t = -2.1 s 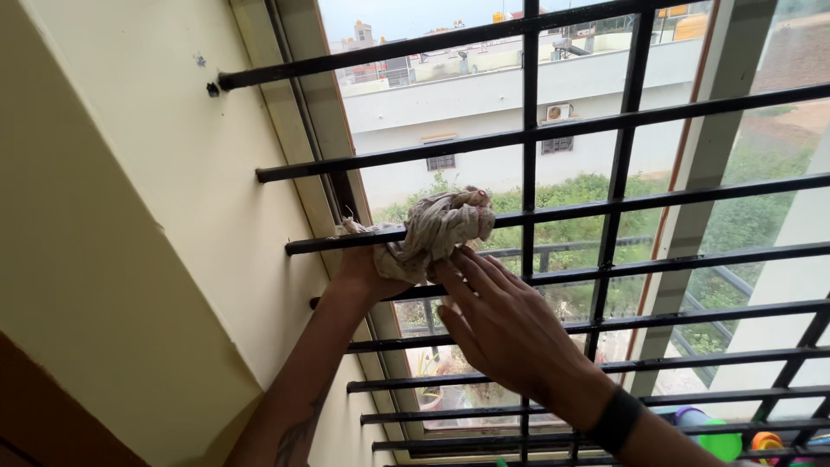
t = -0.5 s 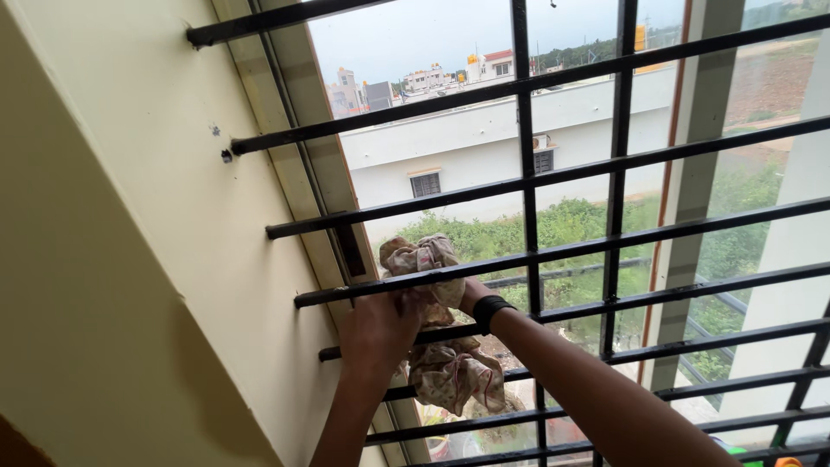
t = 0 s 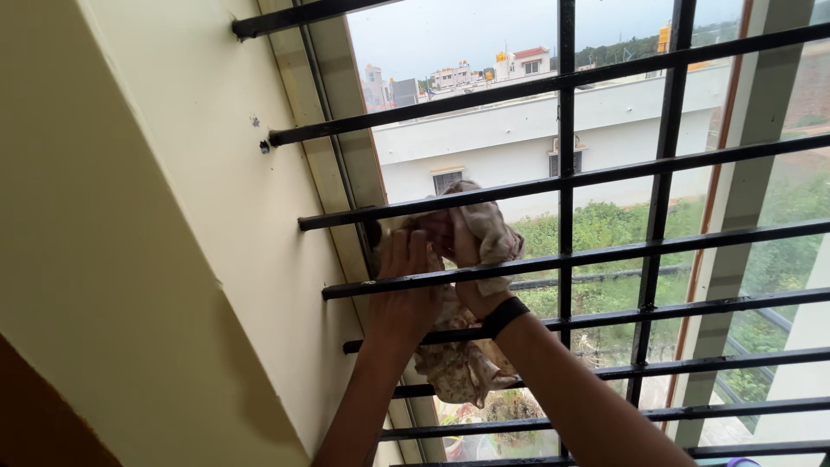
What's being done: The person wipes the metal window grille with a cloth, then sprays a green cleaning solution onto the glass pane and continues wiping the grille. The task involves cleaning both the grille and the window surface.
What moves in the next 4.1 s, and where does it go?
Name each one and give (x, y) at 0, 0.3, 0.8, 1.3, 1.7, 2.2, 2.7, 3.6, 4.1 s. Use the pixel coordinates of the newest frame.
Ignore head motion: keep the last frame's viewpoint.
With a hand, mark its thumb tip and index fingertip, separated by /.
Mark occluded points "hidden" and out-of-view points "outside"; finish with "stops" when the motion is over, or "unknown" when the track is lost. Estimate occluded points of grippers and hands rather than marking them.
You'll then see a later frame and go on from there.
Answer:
beige patterned cloth: (464, 292) (448, 287) (440, 294) (483, 292) (528, 295) (604, 302) (603, 303) (600, 300) (612, 319)
left hand: (433, 259)/(423, 239) (426, 262)/(419, 229) (446, 275)/(453, 215) (494, 270)/(530, 235) (530, 281)/(563, 238) (621, 282)/(627, 268) (614, 281)/(632, 261) (627, 241)/(661, 251) (634, 291)/(655, 256)
right hand: (455, 207)/(431, 215) (468, 227)/(436, 224) (479, 275)/(462, 258) (689, 227)/(700, 215) (687, 219)/(685, 237) (691, 217)/(687, 237) (690, 210)/(691, 235) (699, 213)/(696, 237) (705, 206)/(703, 232)

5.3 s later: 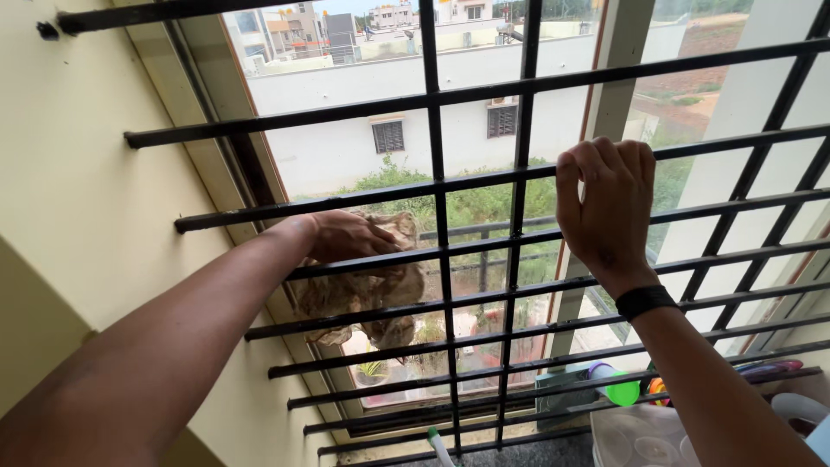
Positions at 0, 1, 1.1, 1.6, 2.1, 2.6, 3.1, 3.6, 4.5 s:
beige patterned cloth: (363, 283) (295, 270) (320, 297) (353, 371) (370, 341) (360, 313) (342, 295) (337, 259) (333, 247)
left hand: (360, 273)/(392, 270) (314, 339)/(330, 308) (345, 373)/(350, 344) (366, 376)/(360, 362) (365, 330)/(356, 314) (353, 346)/(328, 325) (376, 348)/(358, 320) (339, 296)/(335, 264) (363, 285)/(349, 244)
right hand: (566, 156)/(571, 172) (418, 377)/(416, 351) (418, 387)/(414, 352) (389, 378)/(391, 347) (389, 317)/(397, 317) (385, 274)/(386, 285) (373, 279)/(383, 265) (375, 264)/(384, 253) (371, 281)/(361, 239)

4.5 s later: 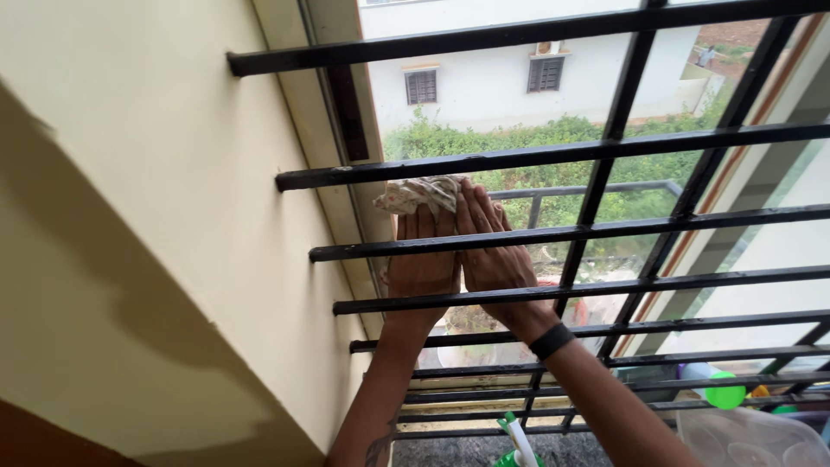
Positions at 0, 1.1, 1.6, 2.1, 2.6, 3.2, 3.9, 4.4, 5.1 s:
beige patterned cloth: (428, 201) (508, 192) (458, 201) (507, 194) (502, 192) (483, 189) (446, 215) (489, 210) (485, 210)
sliding glass window pane: (545, 117) (545, 117) (545, 117) (559, 103) (568, 103) (559, 99) (559, 99) (545, 115) (544, 107)
left hand: (459, 247)/(449, 198) (500, 228)/(505, 190) (473, 222)/(446, 188) (536, 221)/(534, 185) (505, 211)/(507, 179) (483, 212)/(487, 183) (490, 225)/(489, 193) stops
right hand: (468, 243)/(464, 193) (493, 261)/(521, 205) (469, 298)/(475, 237) (497, 363)/(494, 353) (689, 291)/(690, 277) (659, 235)/(647, 172) (410, 165)/(413, 156) (363, 143)/(375, 147) (375, 133)/(376, 137)

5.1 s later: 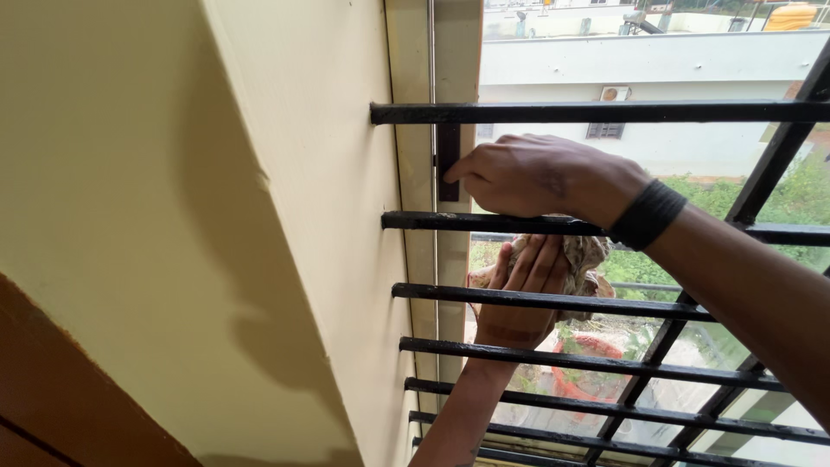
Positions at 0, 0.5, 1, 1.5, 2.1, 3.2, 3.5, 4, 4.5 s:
beige patterned cloth: (560, 266) (596, 254) (593, 245) (586, 259) (569, 256) (736, 290) (778, 290) (638, 239) (668, 188)
sliding glass window pane: (642, 171) (682, 169) (685, 161) (677, 166) (699, 158) stops
left hand: (565, 278)/(564, 247) (594, 270)/(599, 240) (609, 277)/(587, 234) (581, 268)/(577, 233) (596, 271)/(587, 231) (769, 329)/(825, 295) (734, 334)/(815, 327) (645, 250)/(682, 224) (721, 202)/(701, 171)
right hand: (464, 176)/(459, 178) (518, 171)/(506, 185) (512, 174)/(505, 190) (515, 179)/(476, 158) (582, 207)/(569, 215) (753, 437)/(748, 404) outside (758, 452)/(764, 440) outside

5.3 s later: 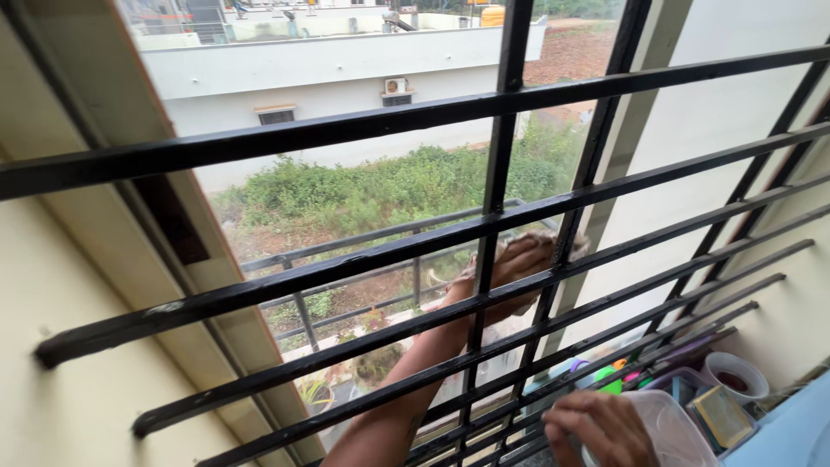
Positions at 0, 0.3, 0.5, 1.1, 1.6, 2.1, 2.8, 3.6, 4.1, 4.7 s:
beige patterned cloth: (519, 266) (482, 285) (481, 295) (308, 312) (341, 306) (459, 308) (472, 346) (431, 350) (313, 397) (317, 434)
left hand: (532, 285)/(550, 255) (490, 308)/(515, 284) (479, 321)/(507, 297) (328, 330)/(324, 293) (377, 328)/(371, 289) (459, 327)/(488, 309) (489, 356)/(520, 355) (439, 357)/(468, 351) (312, 381)/(295, 388) (310, 431)/(308, 384)
right hand: (553, 424)/(554, 419) (575, 359)/(577, 335) (575, 321)/(568, 301) (575, 306)/(575, 326) (574, 303)/(583, 341) (561, 306)/(566, 335) (557, 302)/(562, 331) (570, 297)/(578, 329) (578, 300)/(574, 319) (582, 311)/(581, 321)

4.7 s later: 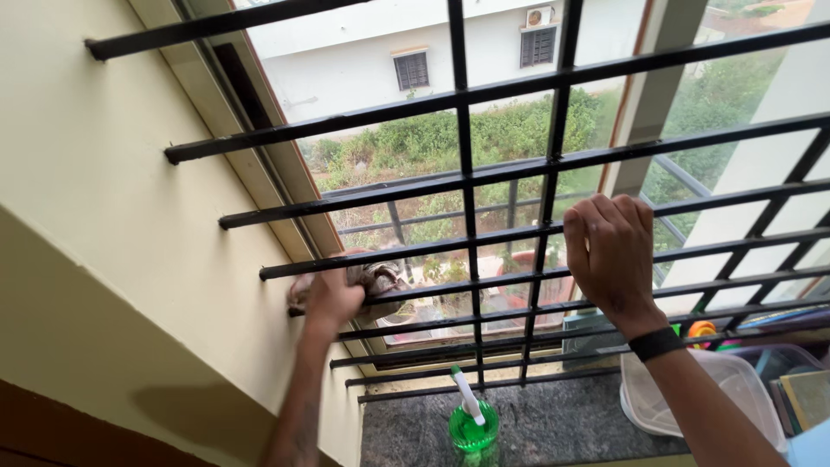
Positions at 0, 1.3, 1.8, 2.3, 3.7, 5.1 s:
beige patterned cloth: (361, 288) (397, 287) (376, 266) (365, 286) (400, 296) (382, 273)
left hand: (355, 283)/(359, 253) (397, 306)/(384, 282) (380, 275)/(349, 248) (371, 276)/(349, 253) (358, 275)/(361, 275) (359, 264)/(358, 255)
right hand: (570, 210)/(575, 223) (406, 303)/(415, 270) (389, 295)/(397, 254) (372, 331)/(376, 272) (394, 279)/(385, 273) (380, 279)/(362, 274)

